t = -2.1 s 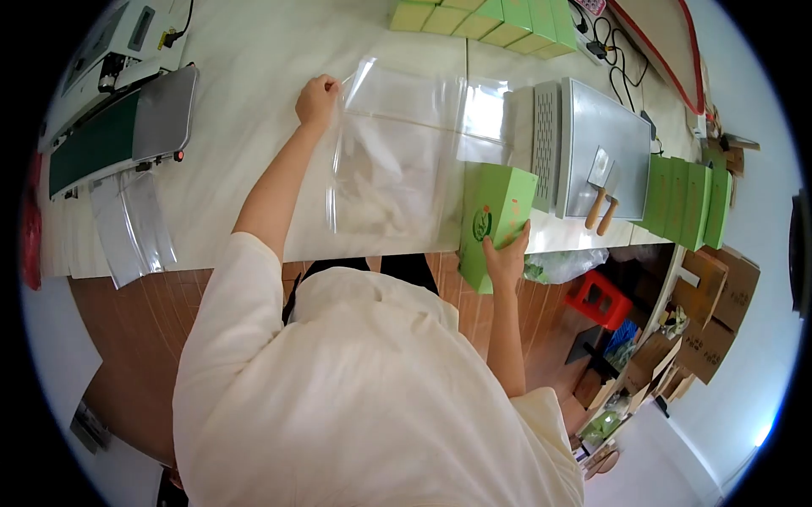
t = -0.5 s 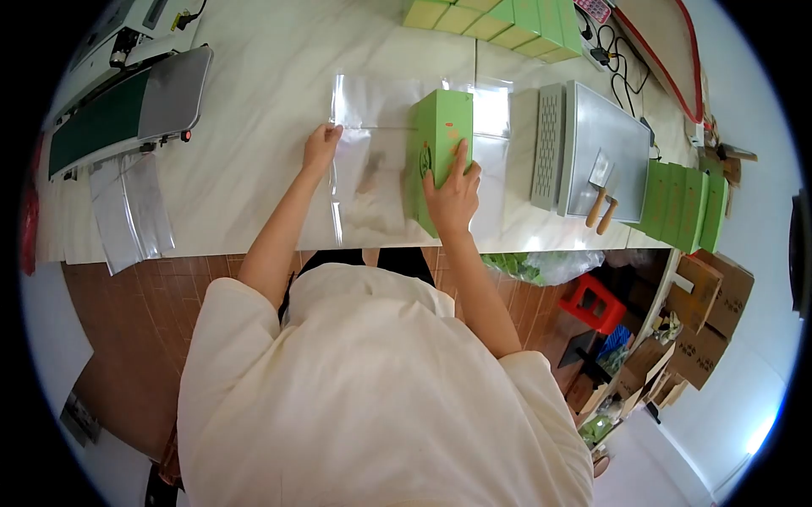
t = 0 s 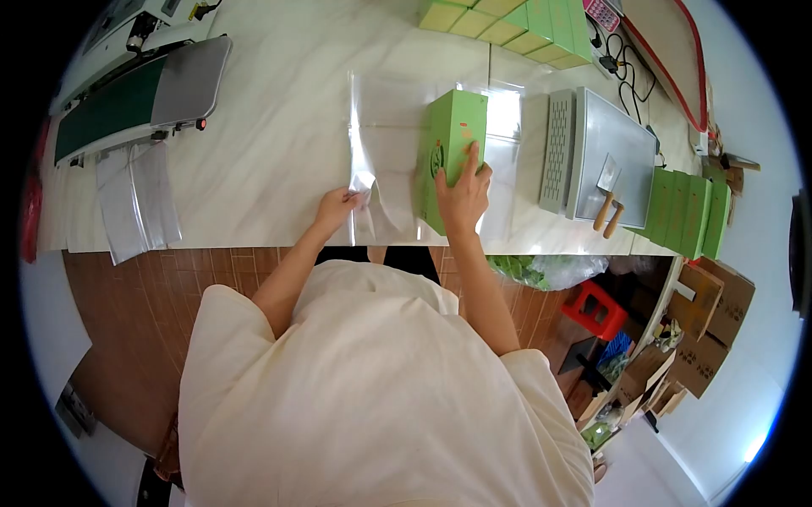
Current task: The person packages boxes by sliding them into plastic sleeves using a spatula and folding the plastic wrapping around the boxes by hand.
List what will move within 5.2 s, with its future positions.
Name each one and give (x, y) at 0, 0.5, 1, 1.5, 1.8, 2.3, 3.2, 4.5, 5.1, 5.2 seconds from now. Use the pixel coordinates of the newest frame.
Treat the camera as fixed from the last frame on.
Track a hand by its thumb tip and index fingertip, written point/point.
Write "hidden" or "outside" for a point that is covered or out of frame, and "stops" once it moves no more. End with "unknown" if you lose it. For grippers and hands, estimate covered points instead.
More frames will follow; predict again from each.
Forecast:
long green box: (454, 152) (455, 157) (455, 157) (455, 157) (455, 157) (455, 157) (455, 157) (453, 150) (570, 139) (499, 151)
clear plastic wrapping sheet: (400, 162) (396, 163) (395, 165) (394, 164) (392, 167) (404, 164) (404, 178) (399, 161) (423, 166) (421, 176)
left hand: (359, 196)/(361, 194) (374, 188)/(367, 196) (359, 188)/(358, 204) (348, 188)/(337, 178) (347, 195)/(339, 186) (394, 181)/(388, 180) (416, 222)/(428, 218) (404, 198)/(407, 189) (362, 165)/(377, 165) (350, 149)/(373, 151)
right hand: (441, 174)/(479, 143) (369, 219)/(390, 184) (394, 211)/(394, 208) (370, 230)/(387, 199) (380, 217)/(379, 194) (398, 214)/(404, 199) (434, 206)/(436, 207) (445, 183)/(476, 164) (567, 198)/(607, 171) (533, 215)/(548, 178)

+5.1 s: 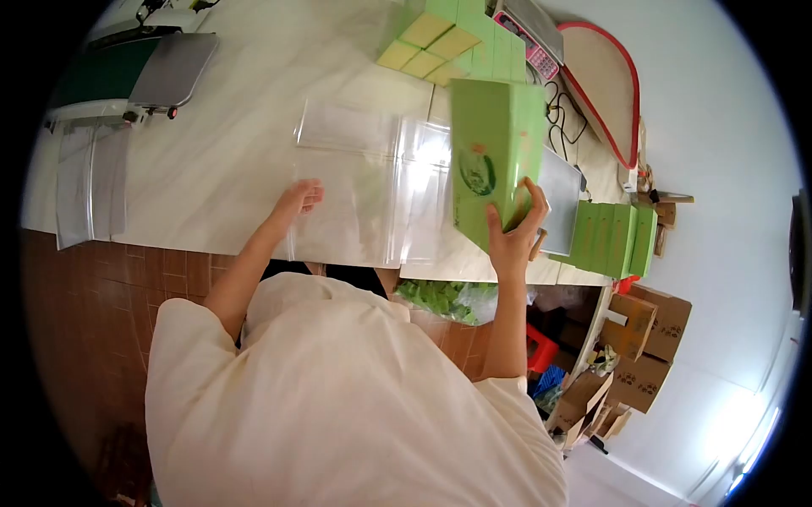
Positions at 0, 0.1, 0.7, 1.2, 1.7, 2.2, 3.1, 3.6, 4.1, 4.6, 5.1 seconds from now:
long green box: (496, 158) (432, 164) (377, 223) (377, 230) (371, 224) (372, 194) stops
clear plastic wrapping sheet: (362, 188) (359, 196) (359, 185) (365, 180) (370, 192) (381, 184) (383, 184) (389, 197) (382, 197) (372, 194) (375, 195)
left hand: (307, 180)/(319, 183) (299, 163)/(318, 169) (296, 185)/(294, 186) (319, 132)/(317, 139) (360, 154)/(361, 152) (358, 168)/(373, 160) (354, 193)/(372, 179) (352, 192)/(369, 183) (342, 196)/(354, 187) (292, 159)/(295, 170) (292, 163)/(296, 173)
right hand: (492, 207)/(528, 182) (461, 220)/(475, 183) (409, 235)/(396, 214) (400, 250)/(390, 218) (394, 247)/(385, 210) (387, 217)/(385, 181) (415, 163)/(405, 155) (458, 219)/(461, 214) (385, 225)/(395, 190) (391, 220)/(394, 189) (391, 221)/(393, 189)

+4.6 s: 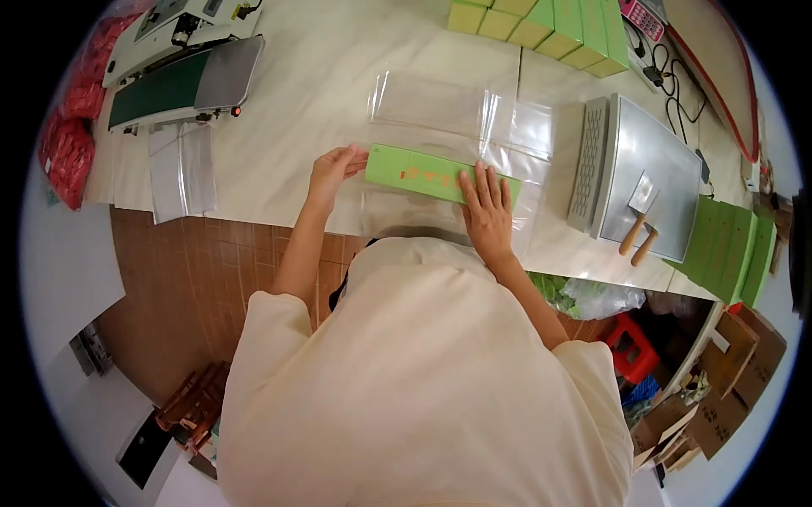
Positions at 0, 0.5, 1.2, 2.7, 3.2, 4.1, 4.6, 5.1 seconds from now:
clear plastic wrapping sheet: (443, 175) (446, 177) (448, 181) (446, 186) (445, 185) (446, 187) (455, 186) (462, 189)
left hand: (351, 143)/(360, 152) (353, 146)/(362, 155) (423, 208)/(436, 184) (417, 198)/(422, 187) (418, 199)/(421, 191) (424, 202)/(427, 185) (424, 201)/(424, 193) (426, 193)/(419, 187)
right hand: (468, 204)/(464, 171) (466, 205)/(463, 171) (470, 205)/(469, 192) (520, 196)/(518, 199) (534, 191)/(551, 190) (443, 228)/(453, 202) (458, 213)/(461, 199) (555, 209)/(562, 202)

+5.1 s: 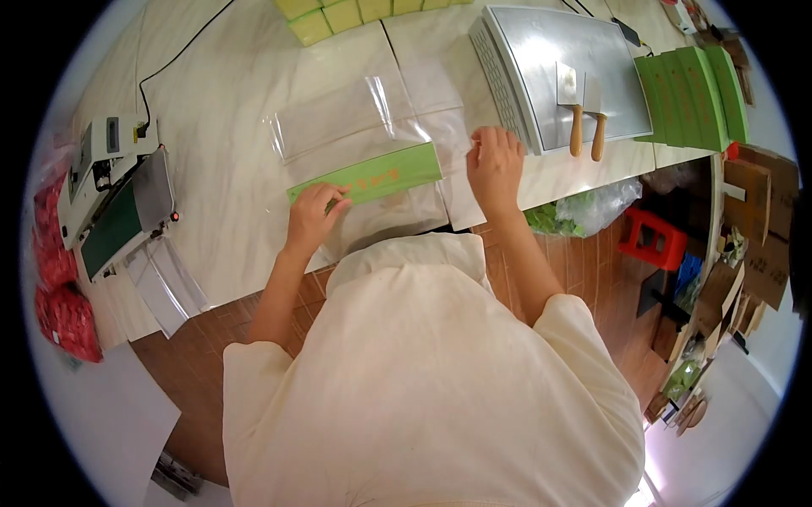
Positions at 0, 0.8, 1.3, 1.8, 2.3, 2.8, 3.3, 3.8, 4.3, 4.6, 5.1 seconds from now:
clear plastic wrapping sheet: (370, 181) (357, 185) (361, 183) (358, 184) (359, 183) (358, 183) (351, 183) (355, 179) (358, 178) stops
left hand: (346, 202)/(337, 201) (309, 214)/(301, 211) (304, 212)/(297, 212) (305, 206)/(296, 208) (303, 205)/(296, 207) (303, 201)/(293, 205) (300, 202)/(291, 205) (306, 197)/(298, 201) (307, 199)/(298, 198) (314, 203)/(307, 201) (313, 207)/(307, 193)
right hand: (471, 150)/(472, 140) (380, 184)/(384, 176) (416, 179)/(416, 170) (416, 171)/(422, 166) (417, 170)/(422, 166) (422, 168)/(418, 161) (401, 182)/(372, 141) (389, 188)/(364, 144) (383, 183)/(375, 161) (388, 180)/(381, 156) (424, 176)/(420, 171)

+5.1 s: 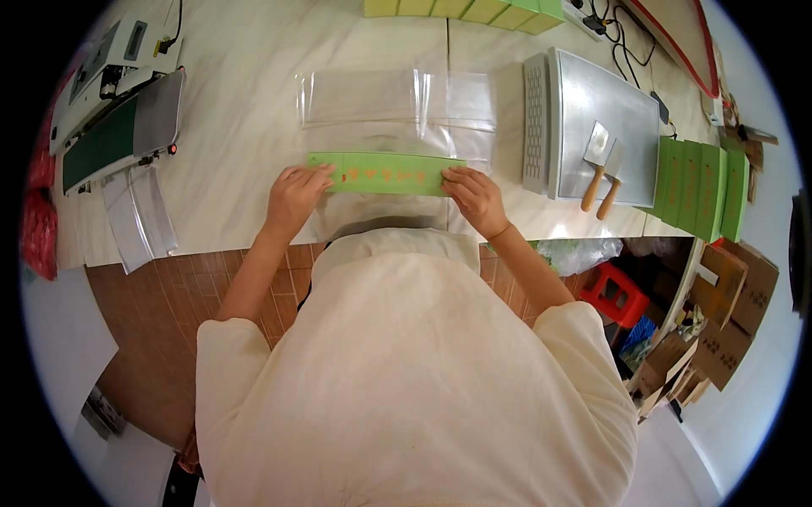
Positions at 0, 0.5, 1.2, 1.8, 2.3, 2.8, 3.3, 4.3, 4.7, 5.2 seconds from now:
wide metal spatula with wooden handle: (598, 158) (598, 158) (598, 158) (598, 158) (598, 158) (599, 157) (459, 155) (418, 142) (402, 188) (446, 189)
left hand: (329, 184)/(328, 169) (328, 173)/(320, 171) (330, 172)/(320, 170) (331, 172)/(321, 169) (339, 170)/(338, 148) (334, 170)/(333, 151) (337, 169)/(335, 154) stops
right hand: (448, 188)/(447, 183) (453, 178)/(456, 177) (455, 173)/(460, 172) (361, 194)/(345, 172) (364, 188)/(352, 167) (596, 180)/(608, 180) (486, 178)/(486, 168) (439, 161)/(443, 156) (411, 220)/(418, 213) (440, 217)/(450, 223)

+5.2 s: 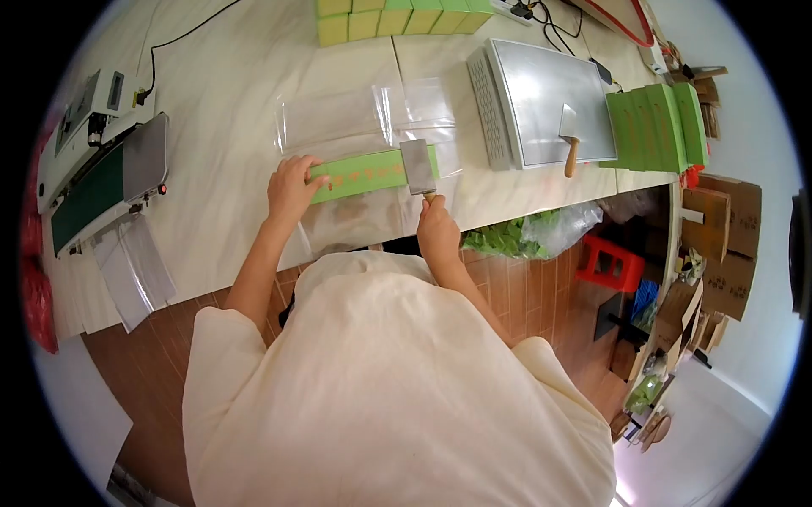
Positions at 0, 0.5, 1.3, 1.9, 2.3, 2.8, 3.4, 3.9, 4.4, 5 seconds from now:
clear plastic wrapping sheet: (369, 174) (366, 175) (351, 176) (354, 163) (358, 159) (357, 159) (363, 160) stops
wide metal spatula with wooden handle: (421, 179) (436, 174) (375, 175) (320, 174) (340, 149) (351, 186) (357, 191) (317, 186) (279, 179) (537, 103)
left hand: (324, 181)/(318, 167) (323, 182)/(318, 168) (283, 183)/(262, 170) (282, 183)/(289, 190) (284, 183)/(286, 197) (281, 181)/(288, 191) (280, 182)/(289, 190) (276, 184)/(291, 191) (271, 186)/(288, 190) (263, 184)/(279, 188)
right hand: (422, 203)/(433, 208) (436, 197)/(446, 202) (405, 185)/(407, 176) (349, 177)/(350, 169) (362, 165)/(369, 162) (378, 205)/(381, 198) (377, 209)/(383, 208) (329, 212)/(342, 209) (294, 202)/(307, 199) (538, 115)/(533, 126)

